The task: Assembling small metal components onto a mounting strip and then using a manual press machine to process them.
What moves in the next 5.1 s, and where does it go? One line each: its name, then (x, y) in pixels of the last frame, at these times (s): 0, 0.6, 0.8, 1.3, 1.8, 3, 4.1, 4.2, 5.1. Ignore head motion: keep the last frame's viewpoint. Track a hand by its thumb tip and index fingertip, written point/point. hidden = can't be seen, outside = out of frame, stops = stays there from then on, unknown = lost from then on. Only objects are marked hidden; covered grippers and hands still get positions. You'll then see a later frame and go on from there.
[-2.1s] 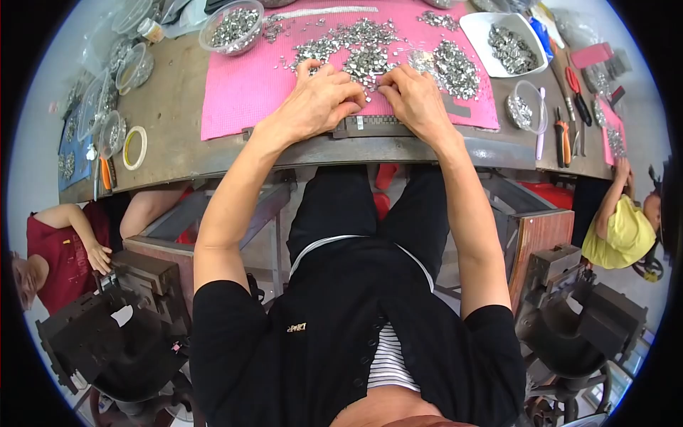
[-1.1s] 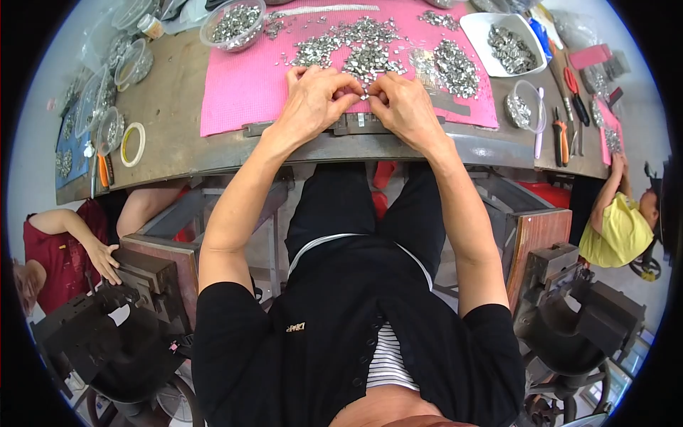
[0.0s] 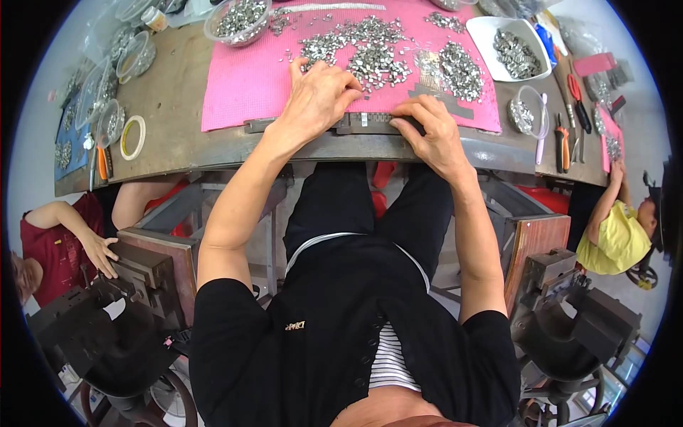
long dark metal sliding bar: (290, 123) (290, 123) (290, 123) (290, 123) (290, 123) (290, 123) (297, 122) (298, 123) (386, 120)
left hand: (356, 93)/(353, 91) (366, 95)/(361, 91) (364, 95)/(359, 93) (362, 97)/(354, 95) (364, 96)/(361, 92) (398, 119)/(398, 112) (267, 130)/(255, 110) (264, 135)/(248, 107) (379, 132)/(385, 112)
right hand: (399, 120)/(398, 112) (379, 88)/(381, 83) (399, 96)/(400, 90) (401, 115)/(401, 108) (388, 82)/(392, 81) (405, 81)/(408, 77) (431, 109)/(436, 104) (443, 109)/(445, 104) (433, 115)/(432, 115)

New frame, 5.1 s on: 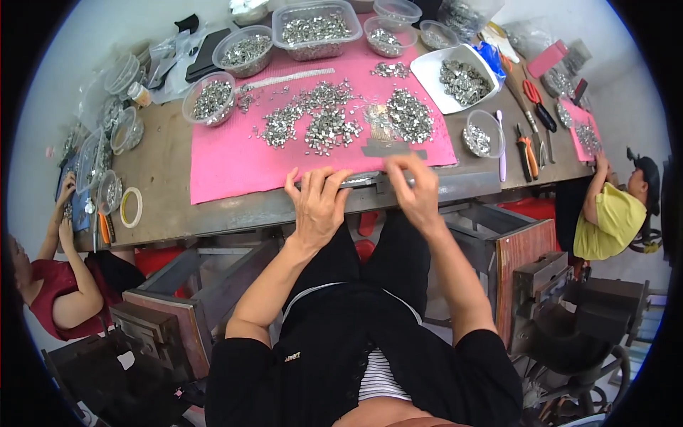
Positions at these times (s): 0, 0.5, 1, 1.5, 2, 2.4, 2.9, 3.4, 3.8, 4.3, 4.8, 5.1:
left hand: (346, 189)/(346, 171) (347, 114)/(349, 110) (360, 95)/(357, 92) (338, 161)/(339, 159) (339, 163)/(337, 159) (348, 168)/(347, 164) (350, 173)/(350, 168) (354, 179)/(355, 172) (355, 123)/(354, 120) (352, 86)/(350, 82) (326, 160)/(323, 158) (324, 160)/(325, 157)
right hand: (390, 165)/(389, 165) (363, 96)/(372, 94) (373, 114)/(377, 114) (371, 173)/(373, 173) (366, 178)/(369, 174) (390, 167)/(381, 164) (384, 170)/(380, 167) (384, 168)/(380, 164) (383, 174)/(381, 170) (400, 131)/(397, 128) (367, 72)/(373, 70) (371, 77)/(372, 71)

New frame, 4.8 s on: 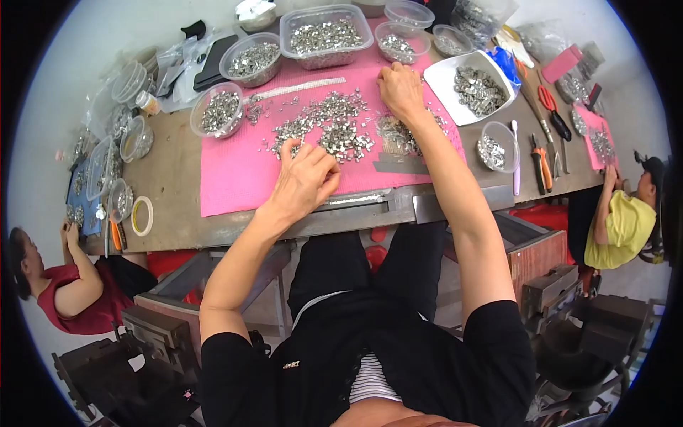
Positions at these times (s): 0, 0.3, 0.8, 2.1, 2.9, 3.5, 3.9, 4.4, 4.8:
left hand: (335, 172)/(332, 171) (333, 172)/(334, 169) (346, 178)/(346, 174) (361, 198)/(361, 192) (361, 200)/(358, 181) (360, 201)/(360, 182) (362, 199)/(360, 181) (362, 200)/(360, 180) (376, 165)/(377, 147)
right hand: (376, 78)/(382, 76) (380, 84)/(381, 78) (402, 170)/(403, 165) (405, 168)/(408, 165) (404, 164)/(407, 160) (408, 168)/(411, 163) (388, 185)/(389, 180) (383, 194)/(382, 186) (415, 175)/(411, 162)

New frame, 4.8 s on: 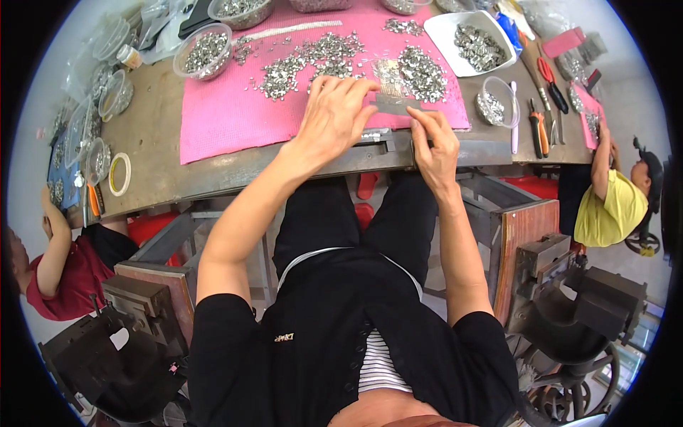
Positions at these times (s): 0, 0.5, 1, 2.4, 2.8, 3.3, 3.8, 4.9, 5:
left hand: (373, 107)/(375, 88) (392, 98)/(388, 92) (394, 104)/(391, 98) (361, 111)/(368, 104) (353, 123)/(358, 114) (358, 127)/(364, 104) (359, 133)/(367, 112) (352, 132)/(353, 125) (355, 131)/(356, 125)
right hand: (413, 122)/(410, 108) (414, 118)/(412, 109) (413, 119)/(412, 110) (382, 131)/(387, 129) (379, 133)/(383, 129) stops

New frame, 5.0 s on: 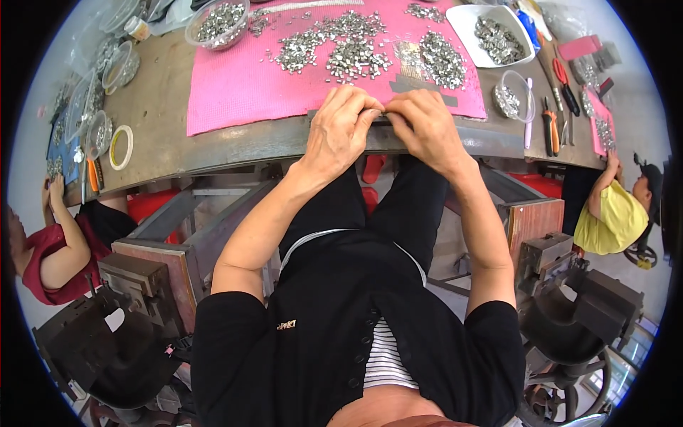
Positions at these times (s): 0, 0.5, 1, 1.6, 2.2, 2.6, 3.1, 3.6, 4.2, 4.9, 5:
left hand: (373, 111)/(375, 105) (377, 112)/(375, 108) (376, 110)/(373, 106) (380, 118)/(377, 114) (367, 107)/(366, 97) (280, 35)/(283, 28) (291, 41)/(291, 38) (301, 88)/(303, 80) (307, 92)/(298, 88) stops
right hand: (396, 117)/(397, 110) (413, 102)/(411, 95) (413, 102)/(410, 96) (412, 103)/(409, 98) (350, 39)/(346, 35) (315, 29)/(312, 27) (317, 27)/(321, 22) (337, 86)/(340, 81) (335, 90)/(334, 85) (361, 116)/(363, 111) (360, 116)/(362, 111)

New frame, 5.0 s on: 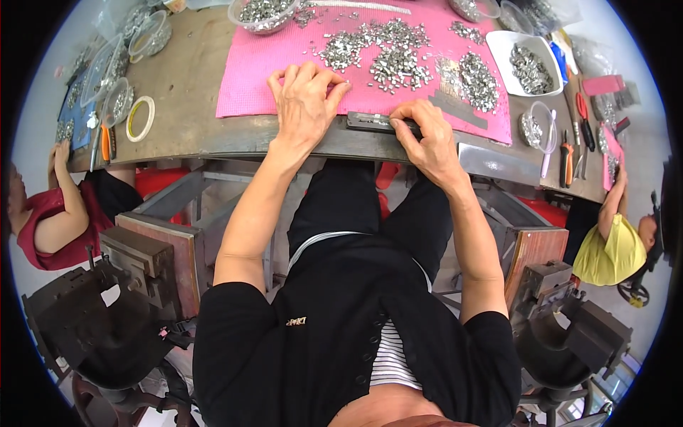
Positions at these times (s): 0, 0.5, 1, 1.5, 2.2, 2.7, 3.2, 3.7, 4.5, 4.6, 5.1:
left hand: (345, 87)/(338, 83) (334, 83)/(332, 79) (336, 93)/(336, 86) (370, 111)/(369, 106) (377, 126)/(378, 117) (344, 87)/(341, 82) (337, 77)/(338, 72) (332, 41)/(336, 34) (322, 43)/(321, 39) (326, 59)/(325, 56) (341, 97)/(340, 92)
right hand: (396, 123)/(398, 119) (396, 124)/(397, 119) (356, 79)/(354, 75) (422, 96)/(426, 93) (416, 108)/(418, 104) (400, 124)/(403, 120) (397, 120)/(400, 116) (400, 73)/(395, 67) (384, 52)/(384, 49) (402, 73)/(404, 69) (423, 105)/(422, 99)

